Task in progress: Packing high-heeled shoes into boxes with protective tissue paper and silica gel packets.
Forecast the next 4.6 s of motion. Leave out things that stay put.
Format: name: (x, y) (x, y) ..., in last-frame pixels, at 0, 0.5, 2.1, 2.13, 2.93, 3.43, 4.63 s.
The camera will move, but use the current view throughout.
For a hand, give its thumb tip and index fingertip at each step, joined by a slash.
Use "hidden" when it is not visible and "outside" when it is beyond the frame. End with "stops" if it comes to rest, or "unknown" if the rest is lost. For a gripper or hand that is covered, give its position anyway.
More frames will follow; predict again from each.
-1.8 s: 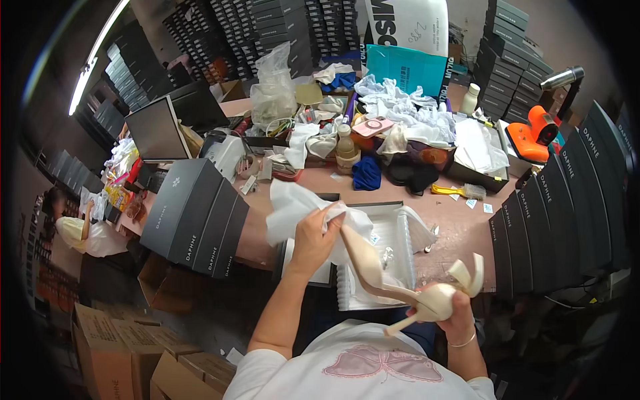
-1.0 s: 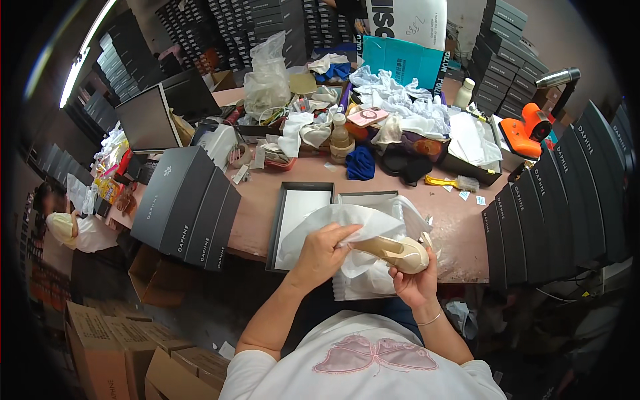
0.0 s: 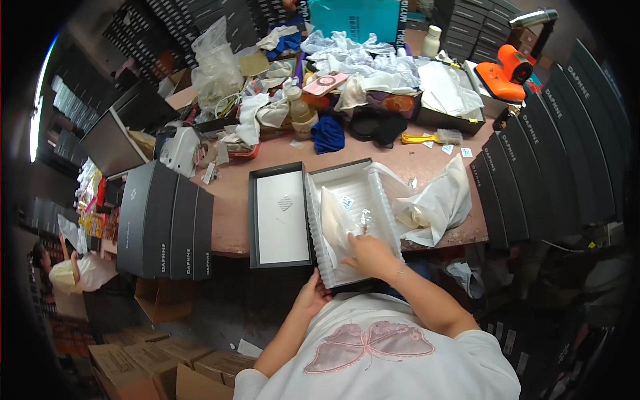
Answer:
cream satin high-heeled shoe: (436, 203) (436, 203) (435, 212) (415, 219) (342, 216) (346, 215) hidden
white fabric shoe bag: (436, 207) (436, 207) (436, 210) (415, 216) (345, 213) (349, 212) hidden
dark shoebox base with white interior: (352, 222) (346, 223) (350, 222) (350, 222) (350, 222) (350, 222) (335, 230)
grey DAPHNE shoebox lid: (279, 216) (279, 216) (279, 216) (279, 216) (279, 216) (279, 216) (333, 218)
left hand: (317, 272)/(325, 279) (315, 275)/(325, 281) (374, 212)/(395, 219) (372, 219)/(394, 222) (368, 220)/(352, 209) (374, 219)/(356, 204) (308, 242)/(300, 228)
right hand: (348, 258)/(356, 244) (341, 259)/(347, 252) (421, 247)/(409, 234) (406, 267)/(392, 257) (374, 244)/(380, 219) (406, 173)/(399, 177) (362, 222)/(371, 219)

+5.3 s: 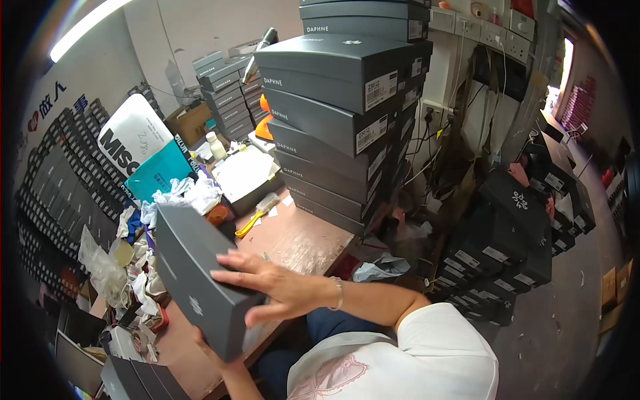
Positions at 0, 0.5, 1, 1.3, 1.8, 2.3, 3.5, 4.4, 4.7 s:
dark shoebox base with white interior: (212, 290) (363, 47) (322, 44) hidden hidden hidden hidden hidden hidden
grey DAPHNE shoebox lid: (195, 278) (345, 17) (321, 24) hidden hidden hidden hidden hidden hidden
grey DAPHNE shoebox lid: hidden hidden hidden outside (131, 399) (135, 398) (217, 314) (199, 352) (199, 352)
dark shoebox base with white interior: hidden hidden hidden (152, 398) (156, 397) outside (224, 308) stops
white ribbed foam sheet: hidden hidden hidden hidden hidden hidden (237, 290) (210, 343) (180, 341)
left hand: (192, 331)/(202, 304) (264, 166)/(272, 129) unknown
right hand: (247, 325)/(218, 272) (430, 24)/(443, 16) (282, 317)/(271, 302) (274, 324)/(262, 311) (264, 349)/(252, 340) (273, 353)/(262, 345) (247, 320)/(246, 315) (248, 315)/(231, 301) (242, 307)/(231, 293)

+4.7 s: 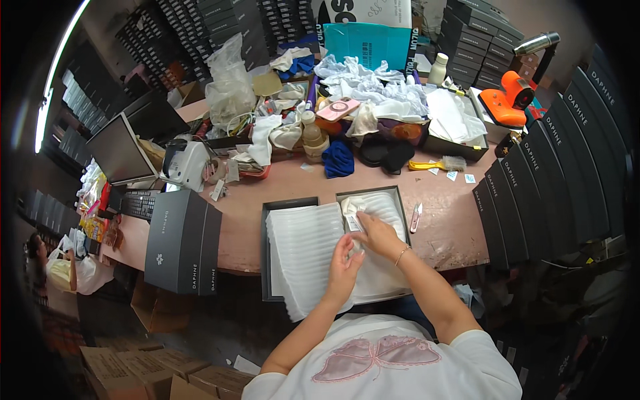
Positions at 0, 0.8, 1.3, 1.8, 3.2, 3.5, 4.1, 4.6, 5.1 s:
white paper tags and packets: (353, 221) (342, 263) (335, 261) hidden (367, 242) stops
cream satin high-heeled shoe with ribbon: (352, 211) (360, 226) (375, 234) (362, 222) (384, 208) (369, 278) (342, 280) (346, 283) (342, 276)
white fabric shoe bag: (368, 265) (366, 235) (381, 250) (363, 240) (288, 213) stops
white shoe toe insert: hidden hidden hidden hidden hidden (388, 264) (338, 263) (343, 264) (353, 225)
crumpled white tissue wad: hidden hidden hidden hidden hidden hidden (369, 281) (371, 271) (372, 261)
left hand: (360, 253)/(347, 235) (335, 251)/(342, 243) (328, 250)/(331, 240) (370, 270)/(355, 250) (305, 236)/(295, 218) (313, 233)/(307, 213) (318, 270)/(346, 264) (324, 273)/(343, 264) (314, 260)/(341, 257)
right hand: (358, 232)/(360, 211) (369, 261)/(373, 256) (388, 257)/(380, 251) (360, 265)/(362, 253) (417, 232)/(415, 232) (406, 265)/(401, 249) (360, 278)/(365, 275) (347, 279)/(347, 272) (346, 294)/(347, 275)

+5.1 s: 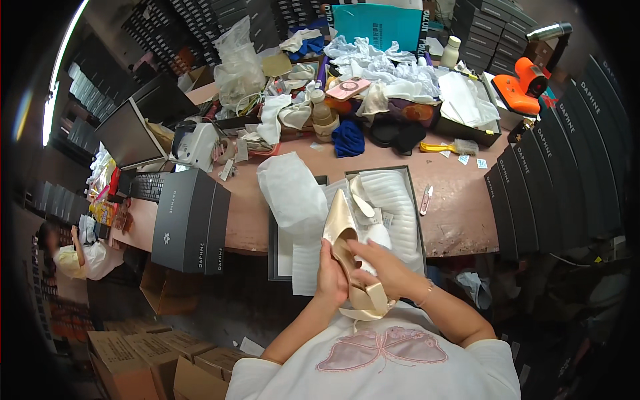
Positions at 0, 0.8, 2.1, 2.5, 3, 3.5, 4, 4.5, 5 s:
cream satin high-heeled shoe with ribbon: (348, 255) (372, 267) (356, 283) (332, 274) (329, 270) (353, 266) (347, 273) (343, 273) (350, 270)
white fabric shoe bag: (293, 193) (227, 199) (340, 309) (315, 295) (313, 303) (342, 307) (330, 307) stops
white shoe toe insert: (362, 200) (362, 200) (362, 200) (362, 200) (375, 206) (352, 266) (342, 260) (337, 255) hidden
crumpled white tissue wad: (378, 238) (378, 238) (378, 238) (378, 238) (378, 238) (378, 238) (370, 234) (350, 238) (341, 269)
left hand: (321, 239)/(348, 237) (244, 217)/(221, 201) (328, 246)/(345, 244) (310, 239)/(330, 235) (307, 260)/(341, 260) (329, 264)/(360, 261) (342, 268)/(354, 265) (326, 265)/(351, 265) (332, 261)/(363, 264)
right hand: (351, 275)/(353, 255) (351, 279)/(361, 263) (340, 308)/(344, 274) (339, 295)/(334, 286) (392, 206)/(385, 196) (357, 282)/(357, 279) (385, 240)/(378, 226) (350, 251)/(342, 225) (363, 279)/(353, 267)

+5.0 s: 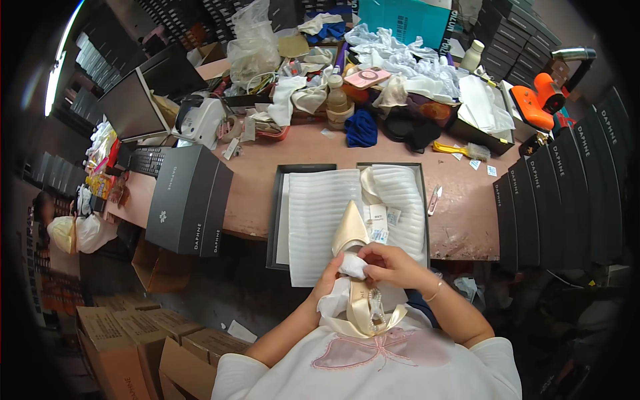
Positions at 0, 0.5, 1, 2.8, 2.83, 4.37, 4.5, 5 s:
cream satin high-heeled shoe with ribbon: (357, 265) (365, 262) (307, 200) (296, 207) stops
white fabric shoe bag: (335, 299) (345, 307) (328, 219) (315, 212) stops
cream satin high-heeled shoe with ribbon: hidden hidden hidden (395, 200) (387, 196) (416, 203) (370, 261) (377, 259)
white fabric shoe bag: hidden hidden hidden (393, 203) (388, 199) (401, 256) (397, 230) (397, 230)
crumpled white tissue wad: (353, 265) (368, 253) hidden hidden hidden hidden hidden hidden
left hand: (338, 253)/(368, 259) (364, 264)/(366, 251) (308, 196)/(302, 191) (388, 198)/(400, 194) (381, 195)/(394, 191) (381, 225)/(389, 220) (374, 213)/(396, 222) (372, 263)/(364, 236)
right hand: (367, 274)/(358, 261) (363, 251)/(366, 220) (408, 238)/(412, 217) (417, 198)/(414, 193) (418, 211)/(416, 202) (444, 243)/(447, 234) (427, 259)/(421, 256) (377, 243)/(380, 231)

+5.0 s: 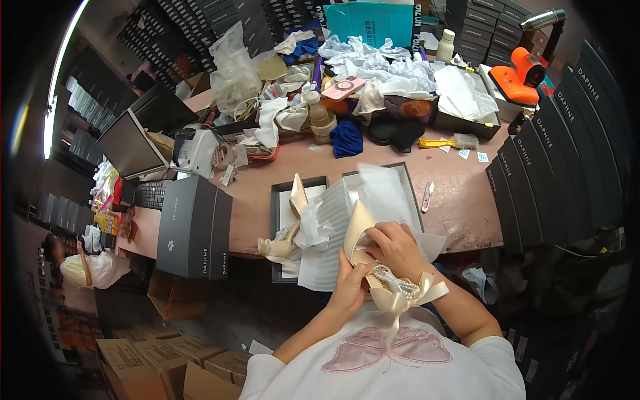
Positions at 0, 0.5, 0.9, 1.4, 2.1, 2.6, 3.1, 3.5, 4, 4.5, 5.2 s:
cream satin high-heeled shoe with ribbon: (372, 262) (358, 262) (354, 263) (340, 257) (361, 269) (349, 260) (360, 260) (354, 276) (352, 276) (342, 275) (345, 261)
crumpled white tissue wad: hidden hidden (353, 257) (387, 196) (376, 209) stops
white shoe toe insert: hidden hidden hidden (337, 236) (356, 247) (383, 200) (369, 204) (369, 204) (369, 204) (369, 204) (363, 273)
left hand: (368, 266)/(358, 242) (335, 252)/(328, 236) (325, 254)/(328, 237) (307, 240)/(343, 240) (334, 256)/(349, 249) (318, 244)/(350, 244) (330, 253)/(351, 239) (322, 227)/(334, 223) (323, 231)/(334, 219) (324, 231)/(336, 221) (320, 250)/(337, 239)
right hand: (370, 247)/(370, 235) (350, 263)/(353, 235) (353, 268)/(357, 244) (402, 205)/(400, 177) (359, 259)/(360, 255) (390, 221)/(391, 218) (341, 259)/(341, 243) (323, 273)/(332, 256) (326, 293)/(329, 247) (334, 317)/(327, 280) (368, 256)/(364, 248)

